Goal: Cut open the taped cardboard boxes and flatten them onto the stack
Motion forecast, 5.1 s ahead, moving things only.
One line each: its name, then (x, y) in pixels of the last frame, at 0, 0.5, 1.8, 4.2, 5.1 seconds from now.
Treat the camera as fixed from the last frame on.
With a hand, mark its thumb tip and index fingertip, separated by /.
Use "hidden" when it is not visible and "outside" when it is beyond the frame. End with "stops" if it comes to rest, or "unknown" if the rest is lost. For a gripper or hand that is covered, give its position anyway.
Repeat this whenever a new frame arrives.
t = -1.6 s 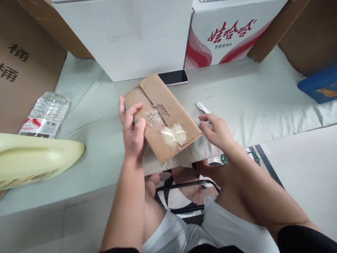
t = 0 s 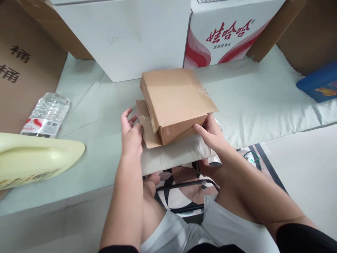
small brown cardboard box: (176, 105) (172, 103) (159, 117) (295, 8) (286, 35)
small brown cardboard box: (66, 32) (66, 32) (66, 32) (66, 32) outside
left hand: (142, 122)/(134, 110) (151, 119)/(153, 116) (117, 115)/(129, 115) (160, 108)/(169, 117) (79, 127)/(100, 126)
right hand: (194, 124)/(195, 112) (192, 123)/(191, 116) (211, 111)/(208, 117) (273, 53)/(274, 51) (31, 72)/(32, 79)

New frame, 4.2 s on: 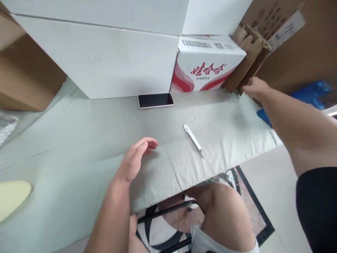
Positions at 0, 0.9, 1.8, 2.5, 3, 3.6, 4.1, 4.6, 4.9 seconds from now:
small brown cardboard box: (253, 63) (250, 81) stops
small brown cardboard box: (29, 70) outside hidden hidden (136, 181) (180, 178) (159, 189) (150, 170) (148, 191)
white utility knife: (193, 140) (193, 140) (193, 140) (193, 140) (193, 140) (193, 140) (193, 140) (193, 136) (247, 168)
left hand: (147, 139)/(156, 144) (21, 181)/(62, 170) outside/(38, 160) (103, 152)/(101, 136) (98, 151)/(107, 144) (139, 146)/(146, 166) (117, 159)/(111, 133) (126, 152)/(128, 141) (136, 156)/(137, 144)
right hand: (241, 89)/(241, 88) outside (185, 197)/(168, 204) (183, 193)/(176, 177) (194, 169)/(179, 152) (193, 176)/(191, 142) (181, 184)/(165, 145) (193, 140)/(193, 137) (218, 160)/(222, 153)

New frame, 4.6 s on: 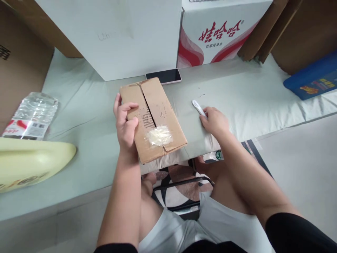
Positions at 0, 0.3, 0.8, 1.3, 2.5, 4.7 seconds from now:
small brown cardboard box: (153, 119) (161, 121) (162, 121) (162, 121) (168, 118) (163, 103)
white utility knife: (201, 111) (249, 120) (214, 161) (212, 165) hidden hidden
left hand: (136, 118)/(137, 108) (145, 122)/(145, 111) (147, 119)/(148, 112) (146, 122)/(149, 112) (152, 137)/(144, 108) (137, 121)/(140, 114)
right hand: (201, 115)/(202, 113) (220, 119)/(225, 113) (188, 151)/(186, 148) (186, 154)/(185, 153) (190, 127)/(186, 114) (186, 127)/(192, 116)

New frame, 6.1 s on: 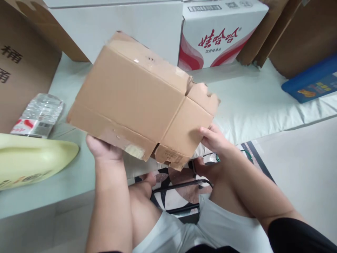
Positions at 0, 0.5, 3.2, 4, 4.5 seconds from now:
small brown cardboard box: (145, 102) outside (276, 52) stops
small brown cardboard box: (63, 35) (63, 35) (126, 119) (154, 120) (154, 125)
left hand: (80, 116)/(93, 99) (102, 108)/(119, 103) (19, 152)/outside (59, 129)/(115, 111) (105, 127)/(110, 109)
right hand: (200, 124)/(189, 120) outside (141, 96)/(137, 104) (191, 131)/(201, 104) (204, 124)/(195, 102)

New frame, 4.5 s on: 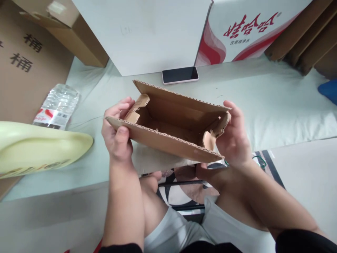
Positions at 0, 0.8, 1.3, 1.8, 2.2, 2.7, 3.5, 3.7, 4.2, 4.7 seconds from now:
small brown cardboard box: (171, 125) (173, 132) (171, 133) (164, 96) (186, 106) (175, 115) (181, 117) (180, 117) (180, 116) (183, 118)
white utility knife: (210, 131) (210, 131) (210, 131) (210, 131) (210, 131) (210, 131) (283, 170) (248, 168) (233, 167) (254, 176)
left hand: (122, 126)/(127, 105) (128, 124)/(142, 119) (124, 122)/(143, 117) (99, 111)/(127, 110) (163, 124)/(164, 139) (163, 127)/(165, 113) (170, 130)/(176, 116) stops
right hand: (230, 130)/(219, 103) (204, 133)/(203, 122) (204, 139)/(198, 132) (217, 133)/(194, 118) (212, 133)/(201, 116) (205, 136)/(195, 118) (227, 148)/(222, 146) (211, 148)/(212, 150) (200, 156)/(201, 155) (221, 147)/(219, 158)

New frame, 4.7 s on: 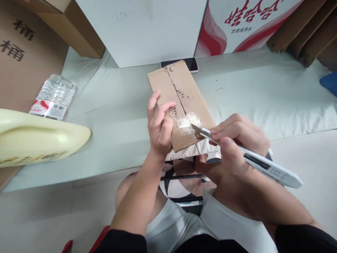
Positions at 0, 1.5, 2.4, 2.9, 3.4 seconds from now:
small brown cardboard box: (180, 107) (157, 90) (177, 84) (169, 91) (167, 91)
white utility knife: (250, 158) (227, 114) stops
left hand: (167, 119)/(175, 107) (132, 102)/(131, 100) (143, 111)/(136, 97) (147, 105)/(151, 103) unknown
right hand: (217, 133)/(216, 145) (196, 121)/(190, 118) (207, 111)/(212, 91) (201, 115)/(208, 89) (197, 115)/(210, 89)

